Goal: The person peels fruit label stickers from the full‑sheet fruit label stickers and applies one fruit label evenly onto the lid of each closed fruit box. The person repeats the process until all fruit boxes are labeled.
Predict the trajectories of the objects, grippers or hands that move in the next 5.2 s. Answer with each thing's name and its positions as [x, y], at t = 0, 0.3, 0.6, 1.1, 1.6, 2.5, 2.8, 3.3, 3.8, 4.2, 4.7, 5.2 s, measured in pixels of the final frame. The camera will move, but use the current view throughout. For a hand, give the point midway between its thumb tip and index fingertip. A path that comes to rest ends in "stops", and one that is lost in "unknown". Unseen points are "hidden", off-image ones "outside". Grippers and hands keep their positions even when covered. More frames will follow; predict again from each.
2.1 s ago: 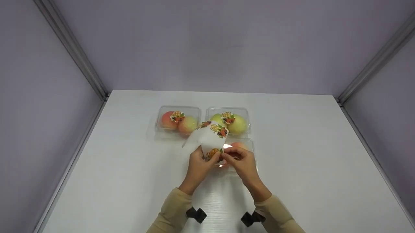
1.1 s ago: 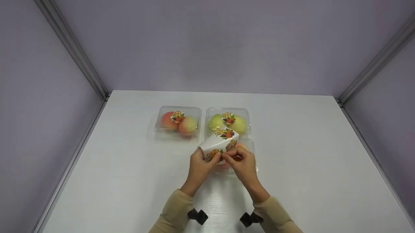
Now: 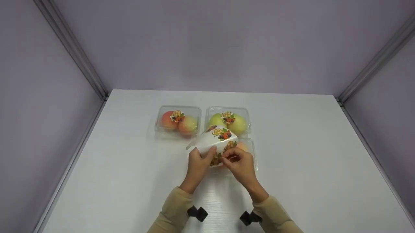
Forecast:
white sheet of fruit stickers: [213, 143] [214, 144] [213, 144] [210, 141] [206, 141] [196, 140] [192, 141] [176, 143] [173, 148] [175, 154] stops
colorful fruit label sticker: [216, 159] [215, 159] [215, 157] [215, 157] [216, 157] [217, 155] [220, 153] [218, 154] [219, 155] [220, 155] [222, 153] [225, 151]
left hand: [214, 144] [213, 144] [211, 142] [206, 139] [203, 139] [194, 138] [189, 139] [178, 144] [171, 148] [175, 152] [182, 164] [190, 166]
right hand: [223, 156] [222, 157] [223, 154] [224, 155] [224, 156] [226, 156] [228, 156] [226, 156] [227, 156] [228, 157] [230, 156] [233, 154]

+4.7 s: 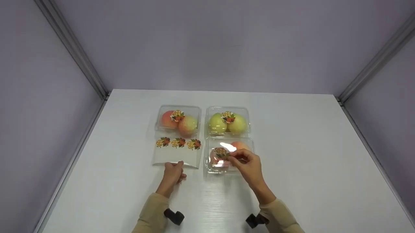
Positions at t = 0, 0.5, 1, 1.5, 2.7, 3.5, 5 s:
colorful fruit label sticker: [222, 153] [225, 151] [227, 151] [231, 150] stops
left hand: [182, 163] [190, 165] [198, 162] [204, 157] stops
right hand: [230, 155] [233, 153] [234, 153] [239, 150] stops

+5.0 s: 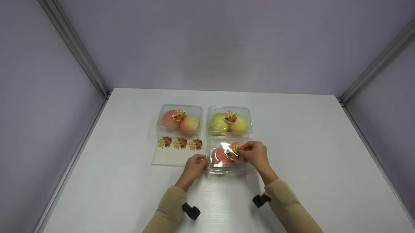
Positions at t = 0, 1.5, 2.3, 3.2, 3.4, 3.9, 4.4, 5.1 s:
right hand: [240, 151] [243, 151] [227, 159] [233, 151] [233, 155] [230, 161] [238, 157] [241, 158]

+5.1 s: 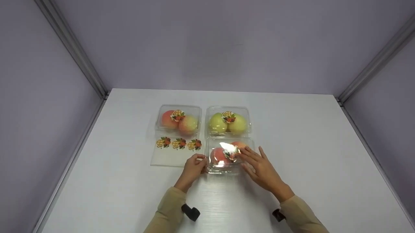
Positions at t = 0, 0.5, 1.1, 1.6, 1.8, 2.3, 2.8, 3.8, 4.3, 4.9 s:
colorful fruit label sticker: [231, 153] [231, 153] [231, 153] [232, 153] [233, 152] [240, 152] [248, 151] [266, 150] [272, 150] [280, 148]
clear plastic box of peaches: [231, 155] [231, 155] [231, 155] [232, 155] [233, 155] [238, 155] [247, 155] [264, 153] [270, 153] [277, 151]
left hand: [208, 157] [207, 157] [207, 157] [208, 157] [209, 158] [216, 157] [224, 157] [242, 156] [248, 157] [256, 155]
right hand: [240, 158] [251, 153] [256, 155] [256, 156] [257, 156] [264, 156] [272, 156] [289, 155] [295, 155] [303, 155]

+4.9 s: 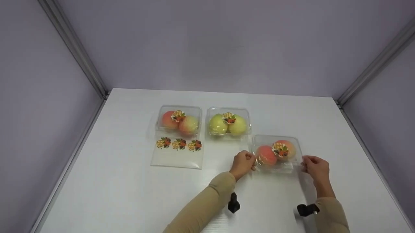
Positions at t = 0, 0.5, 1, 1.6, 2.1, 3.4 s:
colorful fruit label sticker: [280, 150] [282, 149] [282, 149] [281, 145] [282, 145] [281, 133]
clear plastic box of peaches: [277, 153] [278, 152] [278, 152] [279, 148] [280, 148] [279, 136]
left hand: [256, 156] [257, 155] [259, 161] [259, 158] [252, 162] [232, 173]
right hand: [302, 157] [305, 158] [302, 159] [298, 159] [281, 161] [279, 147]

